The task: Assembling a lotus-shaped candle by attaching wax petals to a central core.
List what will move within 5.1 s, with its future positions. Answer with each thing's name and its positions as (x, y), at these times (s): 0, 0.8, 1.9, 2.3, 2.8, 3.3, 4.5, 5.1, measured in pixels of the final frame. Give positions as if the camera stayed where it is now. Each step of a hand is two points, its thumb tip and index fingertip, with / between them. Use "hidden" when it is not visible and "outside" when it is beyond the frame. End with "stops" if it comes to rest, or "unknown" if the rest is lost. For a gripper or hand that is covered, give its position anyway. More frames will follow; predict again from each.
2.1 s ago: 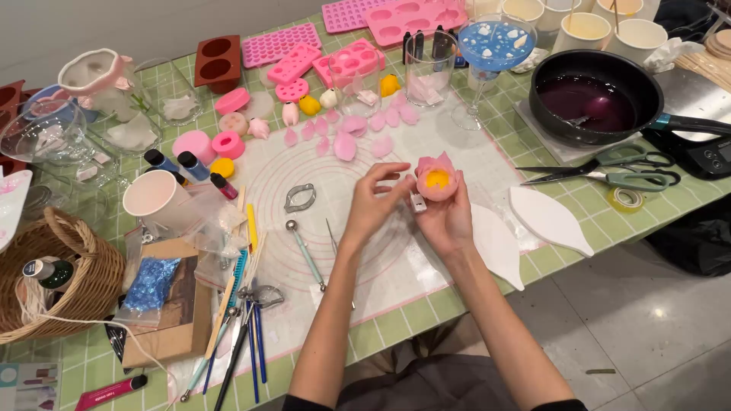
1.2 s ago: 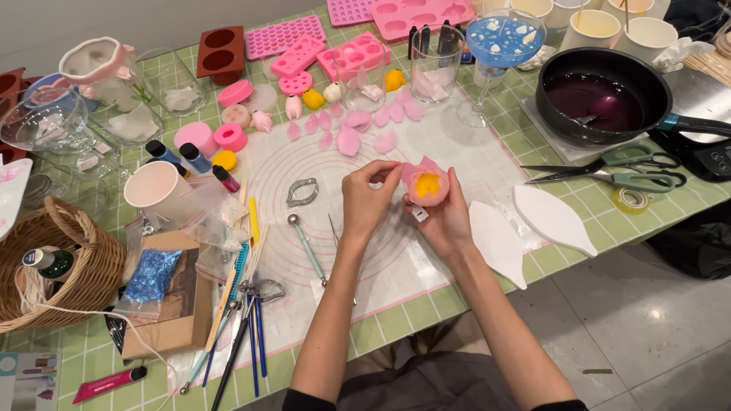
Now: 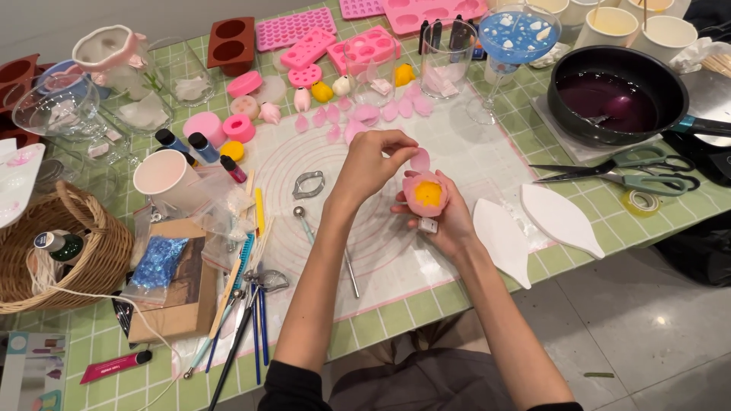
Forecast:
pink lotus candle with yellow core: (427, 194) (428, 189) (398, 186) (394, 177) (416, 184) (411, 184) stops
pink wax petal: (419, 160) (444, 121) (565, 107) (572, 72) (397, 141) (395, 163) stops
left hand: (414, 151)/(414, 144) (437, 108)/(436, 104) (566, 94)/(570, 90) (575, 55)/(573, 51) (388, 133)/(387, 126) (388, 156)/(389, 149) (391, 162)/(393, 154) (392, 162)/(393, 154)
right hand: (440, 172)/(408, 174) (449, 171)/(417, 172) (421, 178)/(393, 180) (425, 175)/(405, 173) (433, 170)/(406, 160) (430, 168)/(404, 174) stops

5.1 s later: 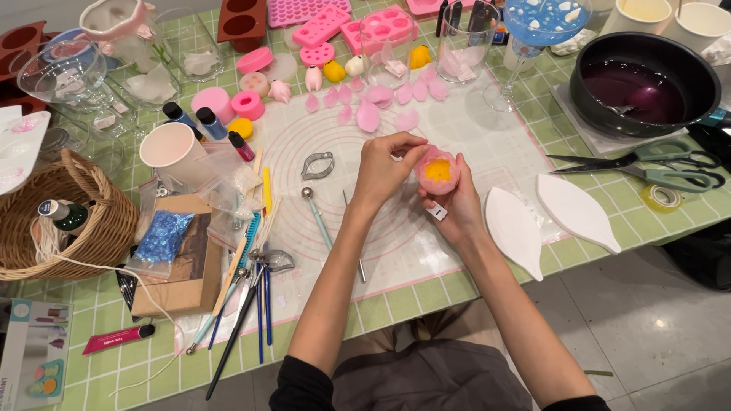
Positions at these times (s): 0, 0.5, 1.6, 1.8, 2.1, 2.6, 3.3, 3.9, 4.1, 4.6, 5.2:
pink lotus candle with yellow core: (437, 171) (439, 171) (439, 172) (439, 172) (439, 172) (438, 173) (447, 169) (458, 167) (454, 167) (420, 139) (417, 139)
left hand: (423, 149)/(424, 141) (423, 149)/(425, 142) (423, 141)/(424, 145) (424, 145)/(425, 144) (425, 146)/(426, 145) (425, 147)/(426, 145) (415, 144)/(422, 139) (424, 174)/(441, 155) (422, 171)/(435, 152) (430, 171)/(403, 123) (425, 170)/(404, 125)
right hand: (462, 155)/(430, 160) (464, 155)/(431, 160) (464, 156)/(433, 160) (463, 156)/(432, 162) (462, 157)/(432, 162) (460, 157)/(431, 162) (471, 155)/(438, 156) (484, 156)/(452, 156) (478, 153)/(447, 153) (446, 126)/(407, 131) (449, 129)/(406, 127)

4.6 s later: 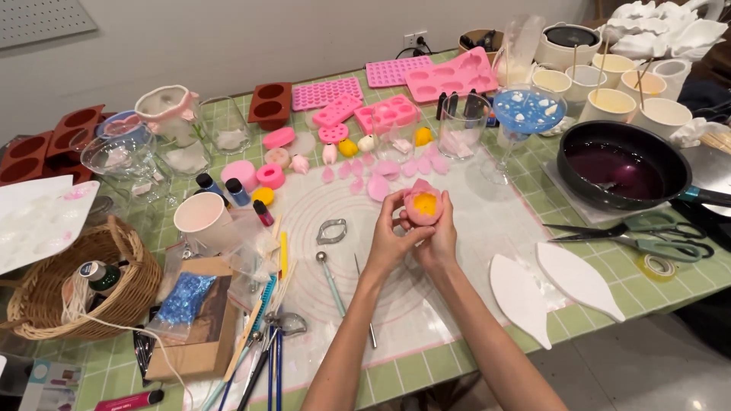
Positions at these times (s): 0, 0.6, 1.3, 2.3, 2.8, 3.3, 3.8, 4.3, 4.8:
pink lotus candle with yellow core: (424, 204) (422, 204) (419, 205) (419, 206) (419, 204) (419, 205) (423, 203) (450, 204) (447, 204)
pink wax petal: (356, 185) (356, 185) (356, 185) (356, 185) (356, 185) (356, 185) (356, 185) (354, 179) (362, 167)
left hand: (434, 233)/(409, 190) (429, 232)/(410, 192) (425, 230)/(409, 191) (424, 232)/(409, 192) (424, 230)/(410, 191) (425, 230)/(407, 192) (415, 219)/(395, 180) (353, 180)/(350, 178) (362, 175)/(357, 164)
right hand: (447, 194)/(413, 197) (450, 196)/(411, 194) (446, 199)/(408, 196) (445, 198)/(408, 195) (446, 199)/(409, 196) (444, 200)/(409, 197) (448, 199)/(415, 196) (463, 202)/(442, 189) (461, 203)/(441, 188)

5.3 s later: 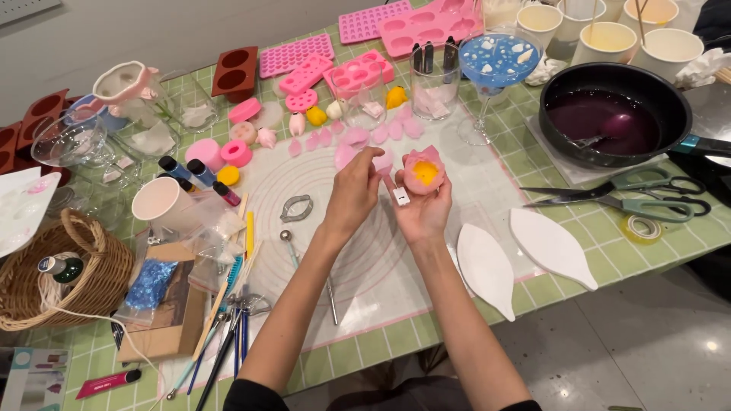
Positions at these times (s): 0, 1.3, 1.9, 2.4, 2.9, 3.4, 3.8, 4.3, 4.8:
pink lotus candle with yellow core: (424, 172) (428, 174) (436, 174) (428, 171) (423, 173) (402, 177) (396, 182) (393, 185) (430, 170)
pink wax petal: (380, 163) (386, 166) (379, 169) (379, 177) (369, 178) (376, 147) (390, 159) (394, 162) (413, 130)
left hand: (378, 175)/(380, 151) (375, 183)/(386, 161) (369, 182)/(378, 160) (378, 182)/(370, 161) (368, 186)/(372, 170) (367, 143)/(379, 137) (390, 159)/(386, 154) (394, 160)/(386, 153) (402, 134)/(419, 88)
right hand: (441, 173)/(418, 153) (442, 176)/(421, 156) (447, 174)/(428, 155) (442, 171)/(419, 155) (440, 168)/(414, 154) (424, 167)/(396, 164) (420, 169)/(391, 169) (416, 169)/(387, 172) (444, 168)/(423, 154)

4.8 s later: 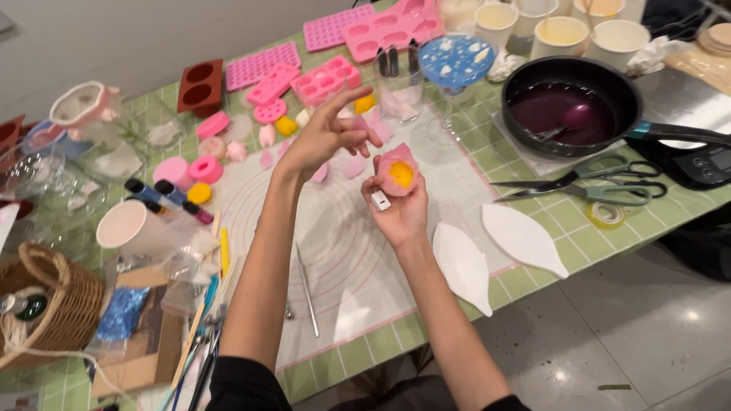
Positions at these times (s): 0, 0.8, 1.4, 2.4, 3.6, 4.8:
pink lotus candle with yellow core: (399, 172) (570, 230) (582, 229) (422, 192) (387, 198) (388, 197)
pink wax petal: (373, 136) (529, 108) hidden (384, 170) (357, 188) hidden
left hand: (365, 140)/(377, 93) (532, 99)/(537, 92) (509, 98)/(517, 96) (377, 160)/(373, 156) (352, 187)/(353, 185) (387, 214)/(371, 183)
right hand: (412, 170)/(390, 157) (591, 227)/(568, 205) (608, 227)/(580, 203) (446, 187)/(420, 167) (410, 190)/(377, 176) (419, 187)/(387, 176)

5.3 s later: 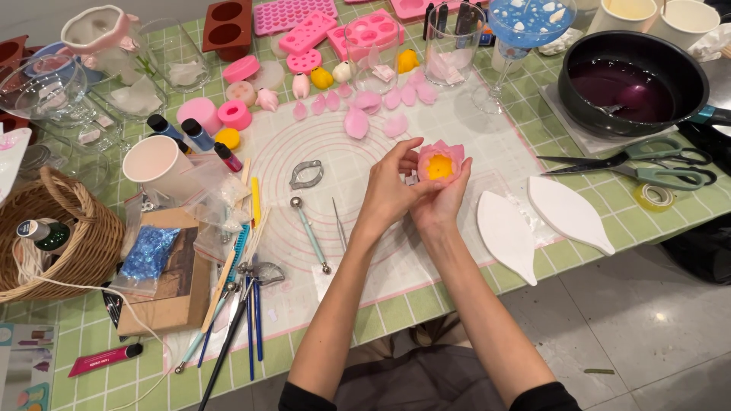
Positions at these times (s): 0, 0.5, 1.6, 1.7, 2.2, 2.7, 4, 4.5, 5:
pink lotus candle with yellow core: (440, 166) (414, 156) (429, 167) (427, 167) (419, 169) (417, 170) (439, 164) stops
left hand: (440, 185)/(420, 140) (406, 174)/(396, 129) (405, 146)/(408, 141) (401, 147)/(405, 136) (397, 149)/(398, 142) (396, 149)/(397, 142) (408, 158)/(409, 143) (416, 147)/(417, 143) (413, 145)/(414, 141)
right hand: (471, 160)/(435, 144) (448, 151)/(416, 134) (453, 150)/(421, 150) (454, 151)/(420, 149) (451, 154)/(415, 155) (449, 154)/(413, 153) (469, 155)/(436, 151) (463, 151)/(435, 147) (463, 153)/(434, 148)

